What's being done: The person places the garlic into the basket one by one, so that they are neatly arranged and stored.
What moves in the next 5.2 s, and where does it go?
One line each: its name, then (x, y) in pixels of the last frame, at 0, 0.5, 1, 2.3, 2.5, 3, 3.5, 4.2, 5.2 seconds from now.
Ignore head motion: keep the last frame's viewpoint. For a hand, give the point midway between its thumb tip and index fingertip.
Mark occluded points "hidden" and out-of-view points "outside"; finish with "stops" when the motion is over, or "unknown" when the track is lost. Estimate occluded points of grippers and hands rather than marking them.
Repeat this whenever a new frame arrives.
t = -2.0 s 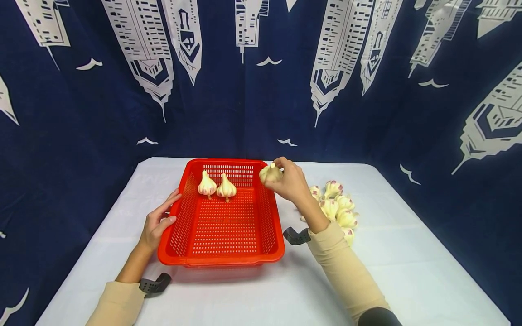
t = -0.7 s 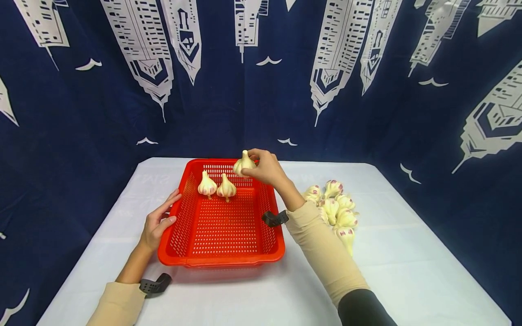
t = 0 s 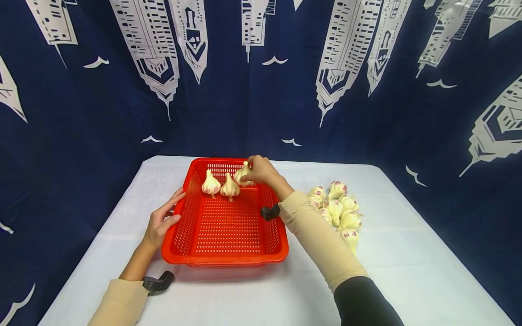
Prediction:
garlic bulb: (243, 176) (246, 182) (247, 186) stops
right hand: (250, 174) (252, 182) (254, 187) (256, 168) (258, 167) (254, 168) (271, 175) (298, 189) (344, 215)

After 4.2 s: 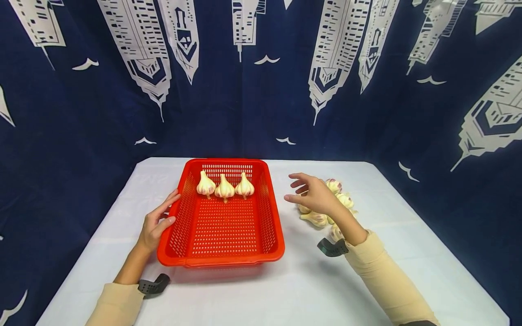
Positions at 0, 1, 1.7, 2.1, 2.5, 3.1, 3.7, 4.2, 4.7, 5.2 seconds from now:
garlic bulb: (337, 234) (337, 234) (337, 234) (343, 237) (342, 237) (346, 236) (347, 231) (345, 229) (341, 225) (338, 222)
right hand: (292, 187) (339, 212) (353, 224) (350, 229) (349, 231) (348, 230) (347, 225) (345, 223) (344, 221) (341, 218)

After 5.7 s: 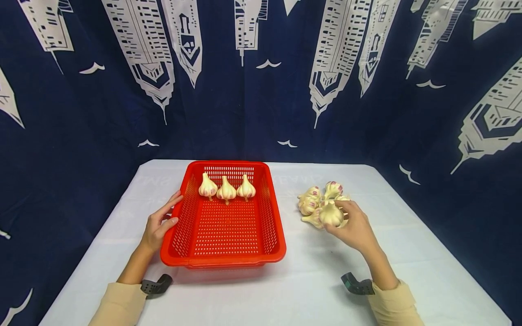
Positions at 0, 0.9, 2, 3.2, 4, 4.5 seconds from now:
garlic bulb: (331, 215) (315, 201) (293, 186) (272, 175) (258, 171) (245, 167)
right hand: (336, 214) (320, 200) (299, 187) (276, 175) (261, 171) (248, 169)

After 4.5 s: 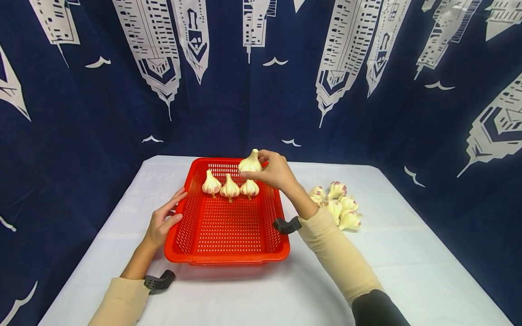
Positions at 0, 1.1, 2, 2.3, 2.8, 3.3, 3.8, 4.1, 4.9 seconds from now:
garlic bulb: (250, 165) (227, 167) (208, 182) (209, 187) (206, 194) (206, 198) stops
right hand: (253, 167) (231, 171) (212, 184) (213, 187) (212, 194) (211, 200) (212, 195) (214, 192) (227, 183)

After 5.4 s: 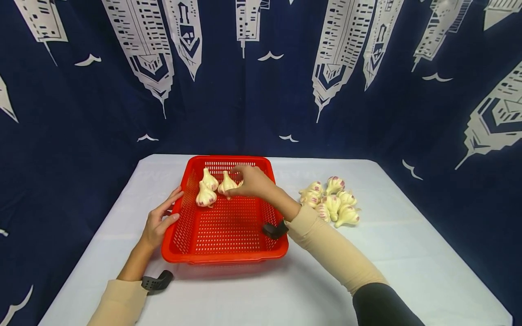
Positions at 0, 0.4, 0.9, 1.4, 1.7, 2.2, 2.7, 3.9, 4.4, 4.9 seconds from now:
right hand: (233, 183) (246, 189) (267, 190) (289, 192) (300, 198) (316, 204) (324, 210) (327, 215) (325, 212) (326, 208)

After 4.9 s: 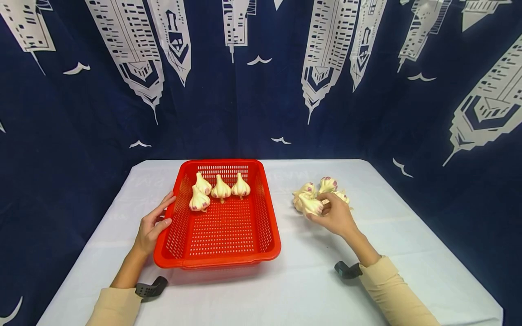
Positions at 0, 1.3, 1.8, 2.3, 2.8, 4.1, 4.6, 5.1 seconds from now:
garlic bulb: (312, 206) (297, 194) (287, 190) (272, 182) (258, 176) (227, 167) (216, 165) (204, 170)
right hand: (318, 208) (303, 196) (296, 192) (280, 186) (267, 181) (237, 169) (226, 168) (213, 173)

